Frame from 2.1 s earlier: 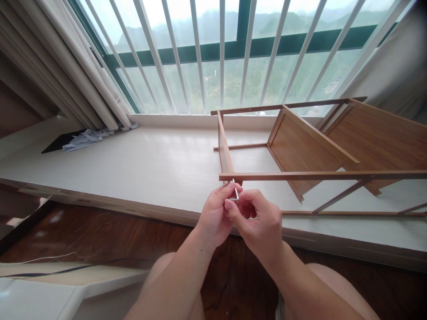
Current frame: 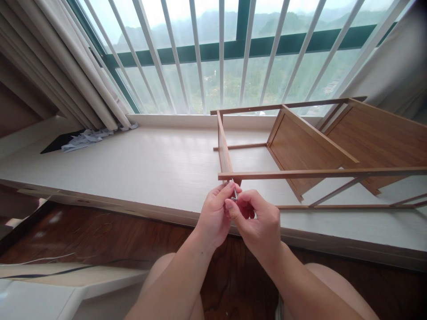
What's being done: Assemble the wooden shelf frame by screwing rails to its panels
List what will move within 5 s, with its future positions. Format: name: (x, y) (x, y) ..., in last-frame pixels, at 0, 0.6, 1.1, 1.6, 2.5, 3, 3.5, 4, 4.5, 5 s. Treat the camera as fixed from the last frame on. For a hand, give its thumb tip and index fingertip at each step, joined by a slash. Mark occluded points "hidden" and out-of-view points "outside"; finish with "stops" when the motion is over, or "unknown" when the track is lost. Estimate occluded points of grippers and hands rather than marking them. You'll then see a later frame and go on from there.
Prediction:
right hand: (230, 204)/(237, 210) (230, 202)/(236, 211) (238, 198)/(234, 210) (241, 196)/(238, 212) (229, 202)/(237, 209) (232, 199)/(232, 208) (235, 196)/(232, 213) stops

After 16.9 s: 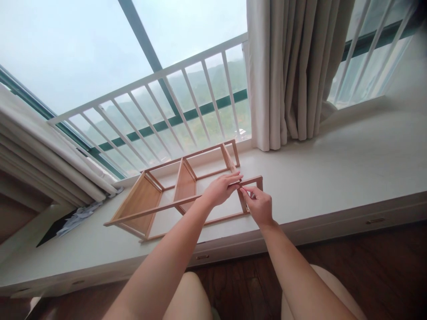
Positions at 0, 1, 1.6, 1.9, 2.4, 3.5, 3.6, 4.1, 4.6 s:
left hand: (239, 187)/(245, 177) (239, 186)/(245, 177) (236, 187)/(244, 177) (237, 189)/(244, 177) (237, 193)/(241, 182) (195, 303)/(193, 305) (195, 305)/(194, 307) outside outside
right hand: (242, 191)/(242, 189) (242, 186)/(243, 189) (240, 188)/(242, 191) (240, 190)/(244, 192) (244, 194)/(248, 198) (282, 266)/(287, 272) (287, 279)/(292, 286) (277, 309)/(280, 314) outside

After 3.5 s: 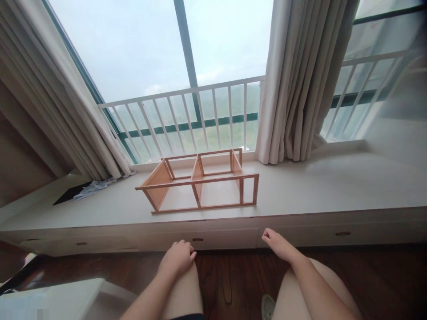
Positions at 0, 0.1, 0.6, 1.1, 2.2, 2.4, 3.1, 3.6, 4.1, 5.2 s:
left hand: (196, 253)/(193, 257) (196, 253)/(194, 258) (199, 269)/(198, 275) (192, 278)/(192, 283) (245, 181)/(250, 181) stops
right hand: (264, 237)/(267, 240) (266, 243)/(269, 248) (255, 258)/(257, 263) (252, 266)/(253, 271) (250, 184)/(245, 184) (248, 187)/(243, 184) (248, 188)/(248, 186) (247, 185)/(248, 185) stops

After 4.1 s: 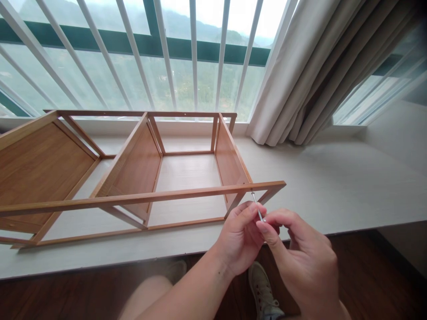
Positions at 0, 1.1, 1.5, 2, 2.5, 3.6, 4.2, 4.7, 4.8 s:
right hand: (262, 226)/(264, 227) (267, 223)/(260, 227) (273, 216)/(265, 234) (262, 227)/(263, 228) (263, 222)/(262, 227) (266, 221)/(264, 224) (261, 217)/(257, 228) (274, 219)/(264, 237) (269, 224)/(264, 233)

